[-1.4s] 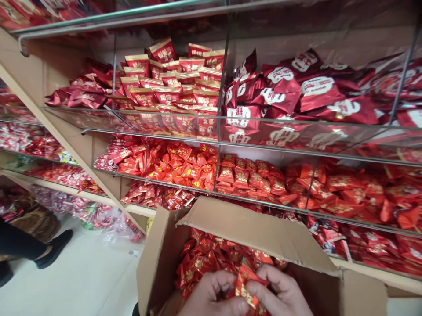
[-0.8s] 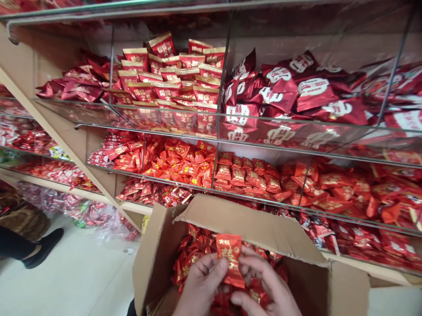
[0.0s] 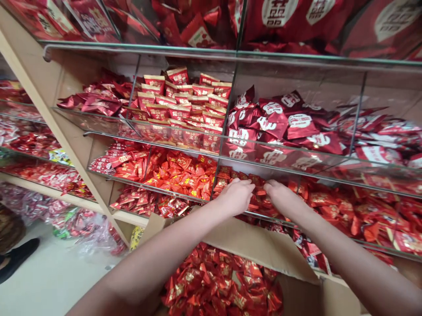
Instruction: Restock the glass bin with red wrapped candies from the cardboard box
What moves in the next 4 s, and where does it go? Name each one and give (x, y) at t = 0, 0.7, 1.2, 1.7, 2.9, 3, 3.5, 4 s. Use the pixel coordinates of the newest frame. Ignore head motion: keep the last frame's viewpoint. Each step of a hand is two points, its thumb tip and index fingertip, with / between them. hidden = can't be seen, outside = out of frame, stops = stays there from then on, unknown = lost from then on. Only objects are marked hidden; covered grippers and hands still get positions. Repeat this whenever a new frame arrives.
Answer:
red and gold wrapped candy: hidden hidden hidden (219, 310) (235, 284) (240, 283) (235, 271) hidden
red and gold wrapped candy: hidden hidden hidden hidden outside outside (255, 311) (281, 215)
left hand: (251, 195)/(256, 192) (246, 206)/(253, 204) outside outside/(232, 291) (240, 301)/(231, 265) (247, 303)/(235, 259) (238, 270)/(231, 268) (257, 210)/(261, 210)
right hand: (270, 191)/(265, 195) (264, 212)/(264, 215) unknown

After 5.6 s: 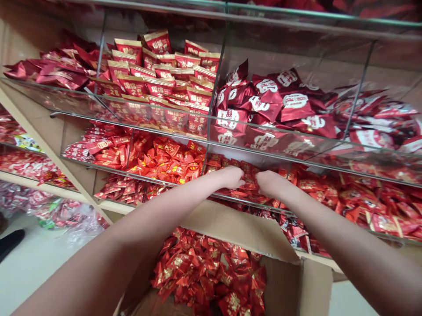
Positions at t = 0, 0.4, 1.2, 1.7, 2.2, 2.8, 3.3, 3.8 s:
red and gold wrapped candy: hidden hidden hidden (217, 298) (223, 286) (216, 262) (216, 277) (213, 256)
left hand: (246, 184)/(243, 179) (242, 185)/(241, 178) (212, 306)/(217, 293) outside/(222, 291) (218, 268)/(221, 281) (206, 246)/(212, 256) (211, 257)/(212, 273) (204, 237)/(208, 252)
right hand: (260, 187)/(257, 185) (249, 207)/(252, 211) unknown

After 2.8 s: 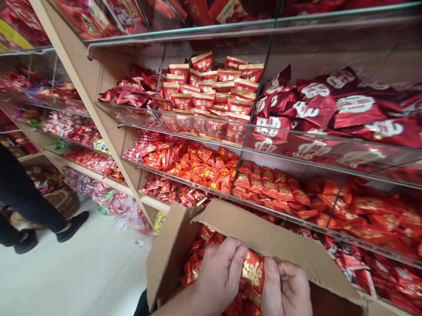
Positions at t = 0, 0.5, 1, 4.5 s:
red and gold wrapped candy: (253, 269) (253, 285) (249, 263) hidden
left hand: (242, 251)/(248, 262) (247, 263)/(247, 280) (239, 241)/(242, 257) (217, 292)/(227, 272)
right hand: (266, 265)/(269, 274) (258, 265)/(259, 288) (261, 259)/(264, 280) unknown

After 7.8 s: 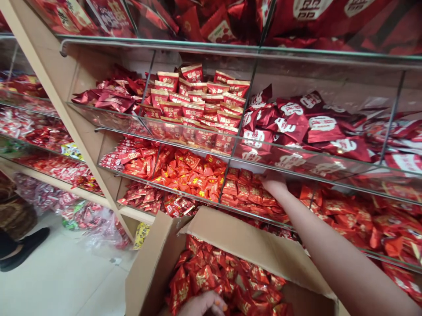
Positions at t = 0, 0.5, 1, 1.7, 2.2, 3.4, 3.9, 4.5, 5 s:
red and gold wrapped candy: hidden hidden (218, 299) (223, 283) (226, 280) (272, 175) hidden hidden hidden
right hand: (258, 174)/(260, 175) (224, 292)/(219, 298) (223, 305)/(224, 279) (236, 295)/(237, 309) (245, 297)/(244, 278) (271, 172)/(272, 173) (273, 174)/(277, 172) (258, 175)/(259, 174) (231, 308)/(222, 301)

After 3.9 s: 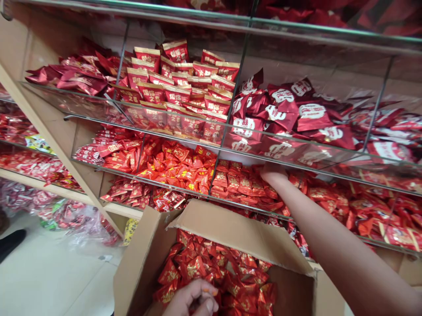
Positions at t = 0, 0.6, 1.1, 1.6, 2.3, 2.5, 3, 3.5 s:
red and gold wrapped candy: hidden hidden hidden hidden (226, 268) (223, 279) (225, 276) (226, 269)
right hand: (262, 166)/(266, 164) (248, 168)/(248, 167) (220, 298)/(212, 292) (221, 315)/(212, 310) (236, 272)/(235, 277) (230, 281)/(229, 282) (225, 287)/(224, 272) (231, 271)/(232, 272)

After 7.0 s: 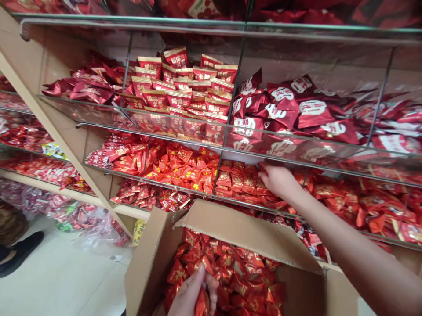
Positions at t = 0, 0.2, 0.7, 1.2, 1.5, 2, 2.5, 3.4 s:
red and gold wrapped candy: hidden (220, 292) (236, 251) (236, 252) (237, 258) (234, 266) (238, 268) (225, 260)
right hand: (260, 177)/(259, 170) (237, 251)/(237, 241) (245, 245)/(240, 252) (251, 251)/(248, 257) (256, 256)/(255, 274) (243, 270)/(240, 258) (251, 283)/(252, 282) (245, 266)/(248, 274)

